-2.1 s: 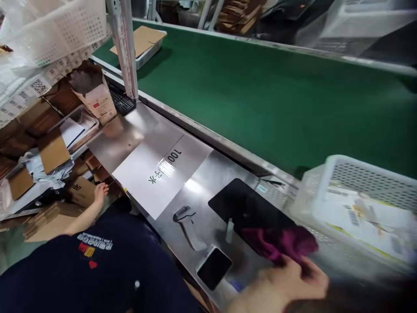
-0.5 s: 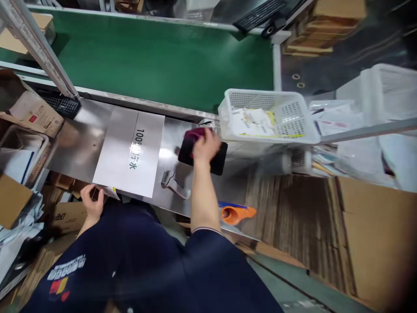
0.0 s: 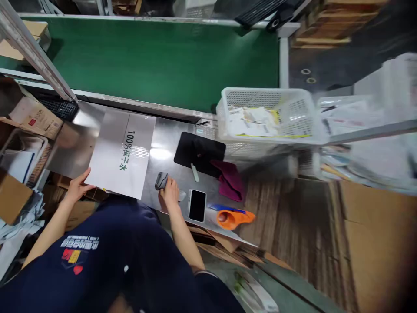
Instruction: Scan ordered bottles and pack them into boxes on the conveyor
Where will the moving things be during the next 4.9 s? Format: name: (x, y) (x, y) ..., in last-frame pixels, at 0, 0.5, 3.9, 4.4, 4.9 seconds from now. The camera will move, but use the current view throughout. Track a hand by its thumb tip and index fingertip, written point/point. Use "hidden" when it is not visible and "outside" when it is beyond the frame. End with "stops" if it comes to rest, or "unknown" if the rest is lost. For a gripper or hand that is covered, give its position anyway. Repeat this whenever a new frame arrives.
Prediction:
gray barcode scanner: (162, 182) (134, 212) (160, 187) stops
white coconut water carton: (122, 153) (134, 139) (138, 145) (138, 145) (142, 139)
small pale utility knife: (195, 172) (195, 172) (145, 106) (145, 140) (144, 175)
left hand: (94, 184)/(89, 170) (113, 169)/(107, 153) (98, 146)/(99, 142) (96, 147)/(98, 144) (103, 149)/(105, 143)
right hand: (162, 190)/(164, 178) (135, 213)/(140, 207) (142, 106)/(148, 110) unknown

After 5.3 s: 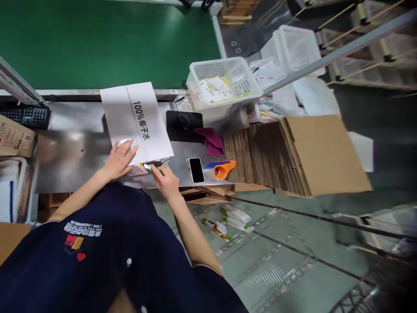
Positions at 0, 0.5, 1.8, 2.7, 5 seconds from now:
white coconut water carton: (136, 127) (137, 124) (129, 137) (131, 132) (130, 126)
small pale utility knife: (148, 167) (143, 164) (137, 78) (168, 117) hidden
left hand: (132, 165)/(138, 148) (130, 165)/(129, 145) (106, 167)/(100, 150) (112, 117)/(107, 104) (140, 100)/(135, 83)
right hand: (154, 172)/(149, 167) (148, 170)/(142, 163) (135, 82)/(134, 88) (168, 109)/(169, 116) unknown

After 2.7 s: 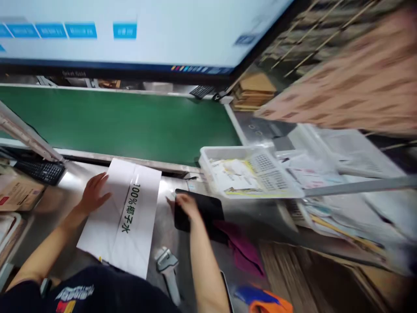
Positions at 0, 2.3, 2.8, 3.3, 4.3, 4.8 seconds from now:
gray barcode scanner: (167, 265) hidden hidden (201, 288) (180, 287) (175, 281)
small pale utility knife: (170, 203) hidden (167, 241) stops
white bottle with green cap: hidden hidden (123, 180) (122, 188) (118, 180) (121, 188)
left hand: (109, 193)/(108, 178) (137, 185)/(136, 167) unknown

